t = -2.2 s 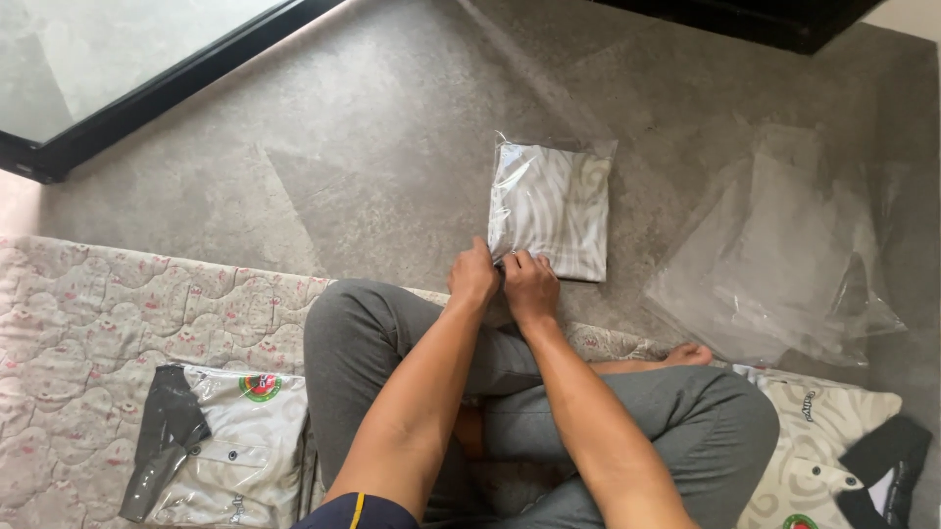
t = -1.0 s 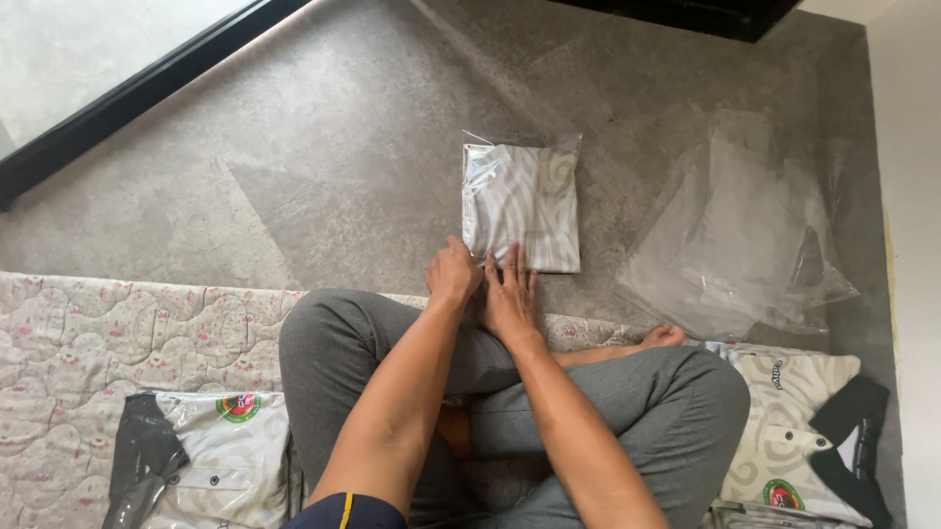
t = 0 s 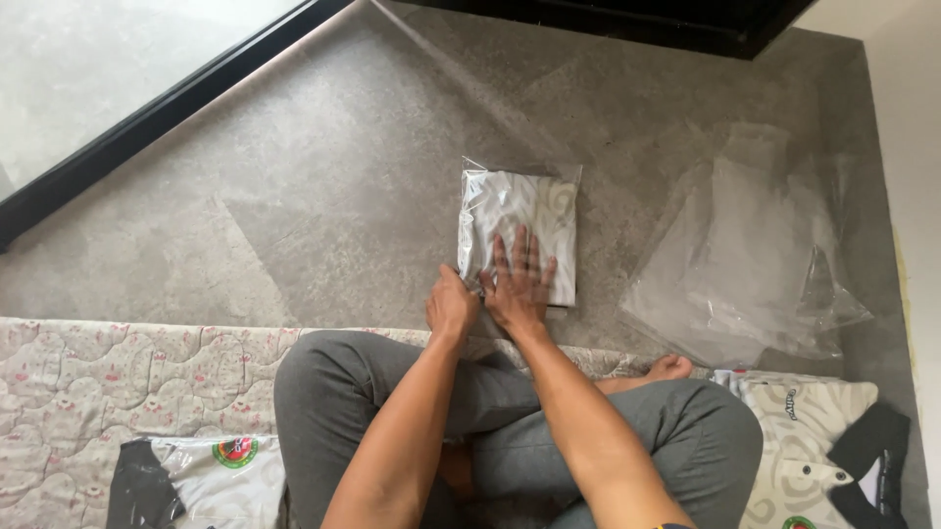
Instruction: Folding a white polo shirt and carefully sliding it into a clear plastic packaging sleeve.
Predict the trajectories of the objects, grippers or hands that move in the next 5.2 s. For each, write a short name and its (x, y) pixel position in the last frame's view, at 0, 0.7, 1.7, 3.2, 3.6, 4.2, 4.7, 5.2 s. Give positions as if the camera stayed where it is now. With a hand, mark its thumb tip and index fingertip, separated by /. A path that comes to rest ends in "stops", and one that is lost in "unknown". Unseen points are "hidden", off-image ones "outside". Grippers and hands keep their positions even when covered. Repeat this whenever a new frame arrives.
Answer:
folded white polo shirt: (518, 238) (517, 219) (521, 230) (531, 221) (537, 228) (536, 243) (537, 245) (532, 250)
clear plastic sleeve: (518, 235) (515, 216) (518, 225) (530, 218) (536, 225) (536, 241) (537, 245) (532, 250)
left hand: (468, 291)/(456, 279) (475, 282)/(470, 275) (485, 280)/(476, 274) (495, 269)/(486, 264) (491, 264)/(483, 254) (481, 273)/(474, 264) (480, 300)/(463, 273) (482, 298)/(477, 290)
right hand: (483, 272)/(498, 235) (491, 221)/(506, 188) (487, 219)/(498, 185) (509, 195)/(546, 167) (514, 211)/(514, 183) (501, 259)/(505, 221) (484, 290)/(482, 248) (487, 289)/(484, 251)

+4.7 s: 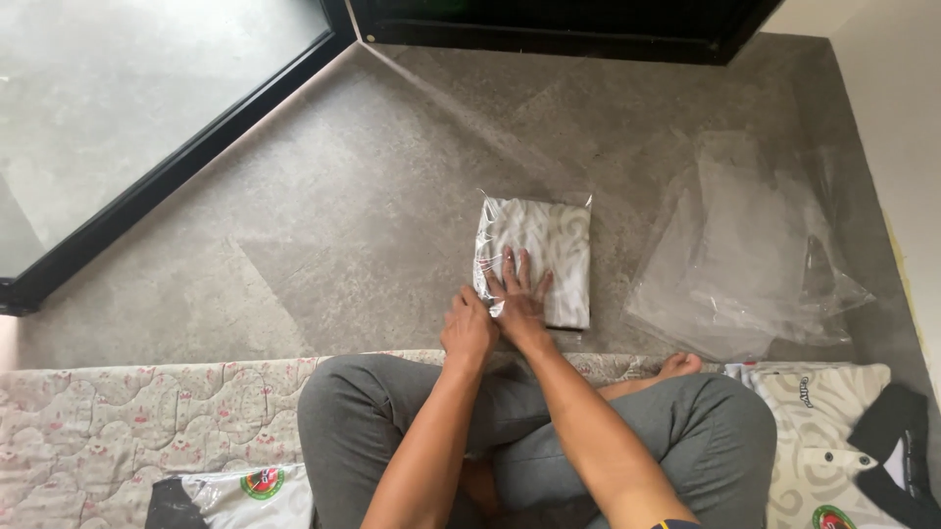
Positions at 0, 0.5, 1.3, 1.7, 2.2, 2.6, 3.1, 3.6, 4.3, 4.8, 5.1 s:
folded white polo shirt: (534, 262) (529, 266) (534, 263) (533, 262) (528, 255) (522, 251) (513, 267) (509, 263) (509, 281) (508, 285) (510, 292)
clear plastic sleeve: (534, 262) (529, 266) (534, 265) (533, 265) (527, 260) (522, 255) (513, 272) (509, 267) (509, 286) (508, 290) (510, 297)
left hand: (484, 319)/(466, 295) (486, 317)/(480, 310) (483, 324)/(464, 296) (480, 326)/(474, 323) (483, 328)/(477, 331) (485, 333)/(468, 321) (478, 291)/(455, 290) (483, 288)/(455, 288) (482, 292)/(452, 283) (473, 268)/(441, 254) (511, 282)/(474, 252)
right hand: (487, 309)/(482, 269) (490, 308)/(484, 272) (504, 326)/(511, 288) (505, 322)/(510, 286) (506, 316)/(508, 279) (505, 316)/(503, 277) (485, 341)/(490, 300) (494, 332)/(512, 282) (558, 300)/(585, 282) (556, 299)/(572, 280) (525, 307)/(551, 279)

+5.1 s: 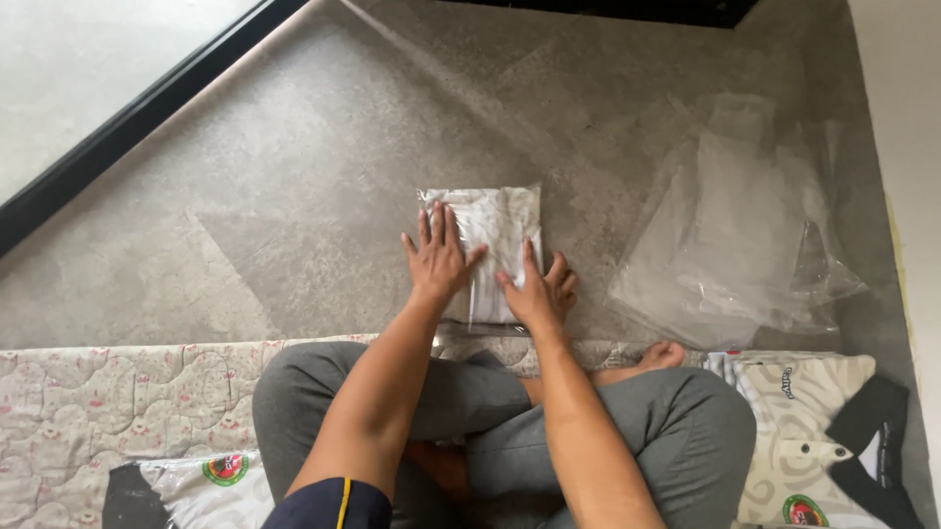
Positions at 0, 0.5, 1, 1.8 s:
folded white polo shirt: (484, 256) (464, 248) (461, 248) (457, 255)
clear plastic sleeve: (484, 260) (464, 254) (462, 254) (458, 261)
left hand: (485, 245)/(447, 213) (466, 237)/(439, 199) (467, 210)/(432, 185) (415, 189)/(410, 190)
right hand: (498, 271)/(526, 243) (491, 268)/(513, 238) (481, 272)/(507, 240) (479, 277)/(506, 241)

